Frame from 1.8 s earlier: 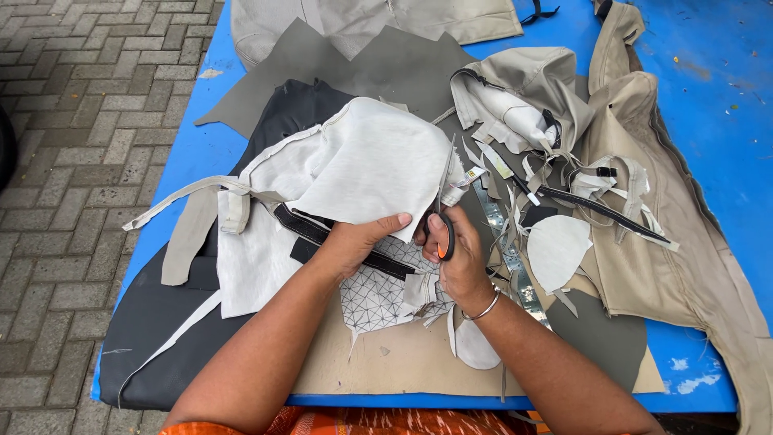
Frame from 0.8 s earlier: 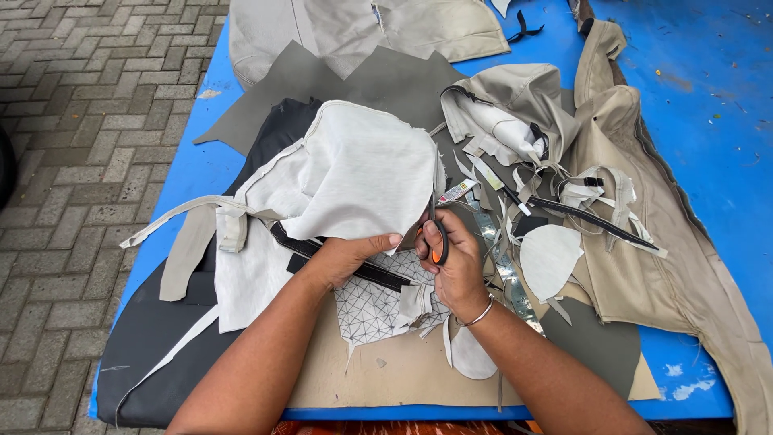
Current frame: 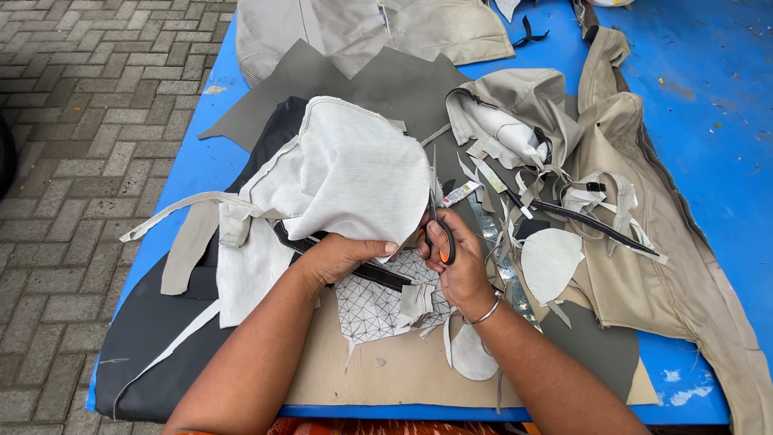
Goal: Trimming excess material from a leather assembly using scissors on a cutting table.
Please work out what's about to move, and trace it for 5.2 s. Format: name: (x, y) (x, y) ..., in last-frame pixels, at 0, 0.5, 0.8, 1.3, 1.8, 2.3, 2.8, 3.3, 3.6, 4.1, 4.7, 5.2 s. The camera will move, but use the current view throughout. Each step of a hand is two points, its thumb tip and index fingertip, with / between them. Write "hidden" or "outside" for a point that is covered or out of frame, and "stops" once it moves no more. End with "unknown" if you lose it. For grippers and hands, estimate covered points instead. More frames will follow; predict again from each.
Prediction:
black and orange scissors: (437, 217) (425, 223) (437, 220) (441, 212) (439, 212) (435, 213) (406, 232) (404, 240) (401, 243) (398, 240) (409, 247) (413, 247)
white-backed grey leather assembly: (353, 176) (357, 183) (361, 185) (357, 179) (357, 177) (352, 177) (341, 182) (336, 190) (336, 192) (330, 188) (343, 194) (347, 196)
left hand: (398, 248)/(400, 227) (383, 228)/(383, 211) (416, 219)/(408, 209) (410, 219)/(408, 220) (403, 224)/(406, 228) (394, 226)/(392, 215) (388, 204)/(377, 200) (392, 207)/(392, 219) (396, 214)/(392, 229) (387, 205)/(393, 221) (399, 224)/(388, 213) (401, 230)/(390, 216)
right hand: (432, 220)/(423, 220) (419, 225)/(410, 222) (432, 219)/(421, 217) (437, 213)/(427, 213) (435, 215)/(428, 214) (432, 214)/(422, 215) (400, 237)/(392, 235) (399, 238)/(390, 239) (394, 243)/(386, 250) (391, 243)/(383, 250) (402, 247)/(395, 253) (408, 247)/(398, 249)

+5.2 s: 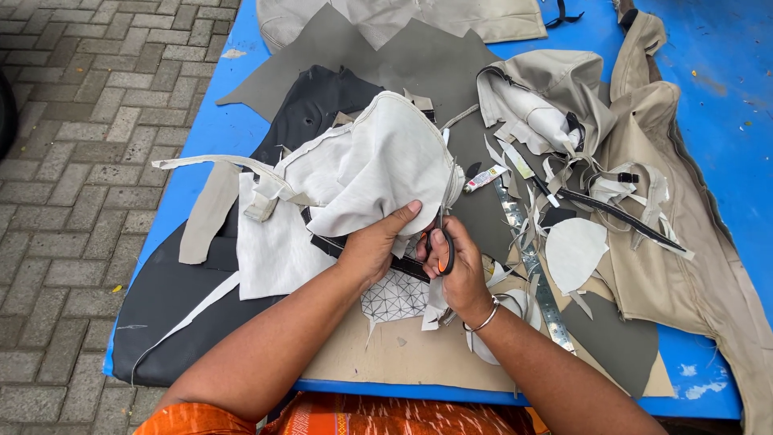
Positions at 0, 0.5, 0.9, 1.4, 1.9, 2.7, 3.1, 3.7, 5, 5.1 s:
black and orange scissors: (442, 228) (446, 228) (450, 228) (453, 227) (455, 227) (457, 226) (459, 223) (465, 218) (484, 211) (479, 213)
white-backed grey leather assembly: (374, 172) (373, 171) (377, 173) (377, 178) (380, 180) (382, 182) (383, 183) (387, 186) (396, 184) (394, 184)
left hand: (430, 210)/(415, 196) (431, 211)/(417, 196) (430, 211)/(417, 199) (427, 221)/(417, 205) (426, 229)/(419, 207) (417, 237)/(418, 217) (417, 242)/(421, 218) (414, 253)/(420, 232) (330, 157)/(387, 157) (353, 145)/(384, 156)
right hand: (437, 228)/(425, 230) (441, 229)/(430, 227) (446, 228)/(435, 226) (449, 228)/(439, 225) (451, 228)/(440, 226) (453, 227)/(445, 226) (455, 225)/(448, 225) (464, 221)/(453, 220) (467, 220)/(473, 207) (463, 223)/(472, 206)

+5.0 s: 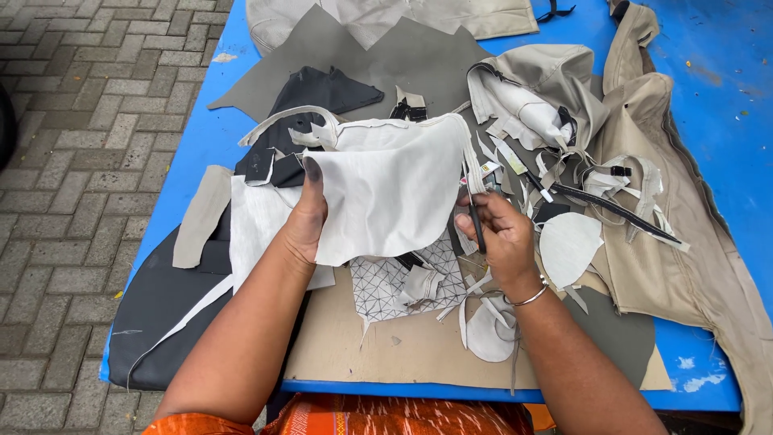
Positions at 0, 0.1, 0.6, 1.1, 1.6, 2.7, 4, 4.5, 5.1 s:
black and orange scissors: (472, 208) (467, 211) (452, 213) (442, 215) (439, 218) (451, 219) (455, 218) stops
white-backed grey leather assembly: (384, 184) (382, 184) (363, 165) (356, 166) (351, 156) (373, 182) (381, 178) (380, 176) (388, 188)
left hand: (316, 158)/(375, 157) (339, 146)/(372, 156) (357, 202)/(350, 189) (367, 173)/(349, 171) (370, 199)/(362, 173) (387, 217)/(379, 186) (380, 224)/(376, 193) (371, 226)/(371, 190) (375, 242)/(382, 208)
right hand: (456, 217)/(461, 205) (452, 221)/(460, 204) (445, 216)/(447, 223) (440, 220)/(433, 219) (438, 224)/(421, 214) (448, 224)/(440, 230) (451, 225)/(453, 233) (449, 223)/(445, 217) (454, 223)/(453, 231)

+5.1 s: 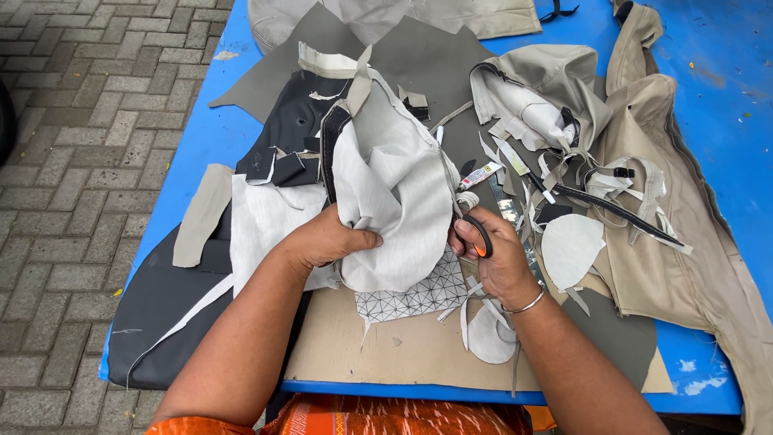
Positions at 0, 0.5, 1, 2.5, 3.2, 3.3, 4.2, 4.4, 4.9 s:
black and orange scissors: (461, 216) (461, 211) (462, 212) (454, 220) (449, 230) (449, 230) (447, 232) (444, 229) (471, 220)
white-backed grey leather assembly: (390, 187) (385, 189) (385, 189) (366, 190) (366, 196) (366, 197) (370, 200) (370, 202) (380, 187)
left hand: (376, 241)/(384, 207) (359, 182)/(353, 174) (342, 152)/(362, 144) (366, 199)/(350, 150) (368, 183)/(349, 146) (373, 192)/(356, 156) (373, 203)/(362, 160) (375, 206)/(366, 163) (368, 186)/(399, 163)
right hand: (456, 223)/(455, 231) (454, 233)/(468, 210) (451, 223)/(458, 204) (448, 235)/(444, 217) (445, 241)/(436, 229) (447, 241)/(437, 230) (441, 245)/(427, 231) (446, 241)/(435, 227) (464, 215)/(453, 214)

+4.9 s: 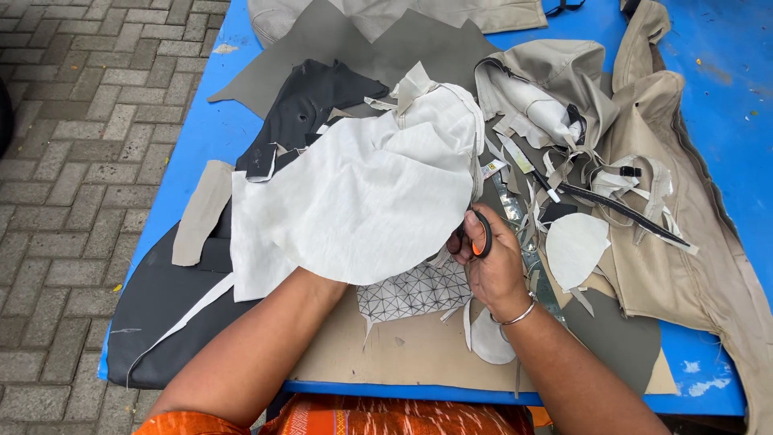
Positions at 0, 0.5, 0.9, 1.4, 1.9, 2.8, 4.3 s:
black and orange scissors: (476, 220) (418, 238) (402, 268) (492, 184) (435, 208) (447, 231) (442, 235)
white-backed grey leather assembly: (384, 187) (364, 162) (359, 162) (376, 165) (359, 159) (329, 150) (376, 177)
left hand: (372, 187)/(404, 163) (352, 177)/(372, 173) (330, 162)/(361, 148) (360, 190)/(363, 174) (366, 180)/(376, 173) (342, 167)/(369, 142) (385, 202)/(414, 180)
right hand: (469, 216)/(457, 214) (406, 261)/(411, 244) (405, 294)/(401, 263) (463, 203)/(475, 177) (421, 227)/(429, 200) (458, 258)/(422, 238) (456, 239)/(419, 242)

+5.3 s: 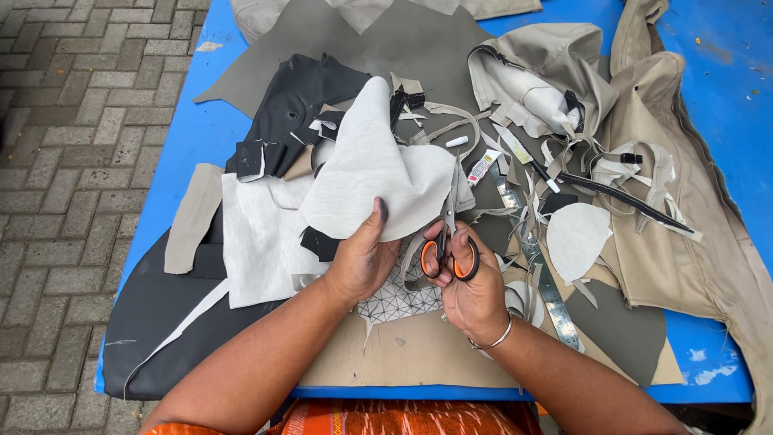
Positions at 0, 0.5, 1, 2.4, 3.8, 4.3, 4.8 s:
black and orange scissors: (449, 224) (451, 221) (456, 217) (408, 247) (422, 234) (407, 251) (395, 263)
white-backed grey leather assembly: (377, 172) (375, 165) (380, 167) (361, 158) (372, 157) (366, 162) (390, 154)
left hand: (384, 201)/(405, 176) (374, 194)/(394, 165) (373, 192)/(392, 170) (372, 183)/(367, 172) (400, 206)/(388, 178) (360, 166)/(354, 160) (340, 164)/(345, 156)
right hand: (464, 227)/(432, 230) (470, 222)/(431, 230) (468, 223)/(438, 227) (400, 264)/(396, 259) (427, 243)/(411, 246) (398, 266)/(394, 262) (394, 287)/(388, 278)

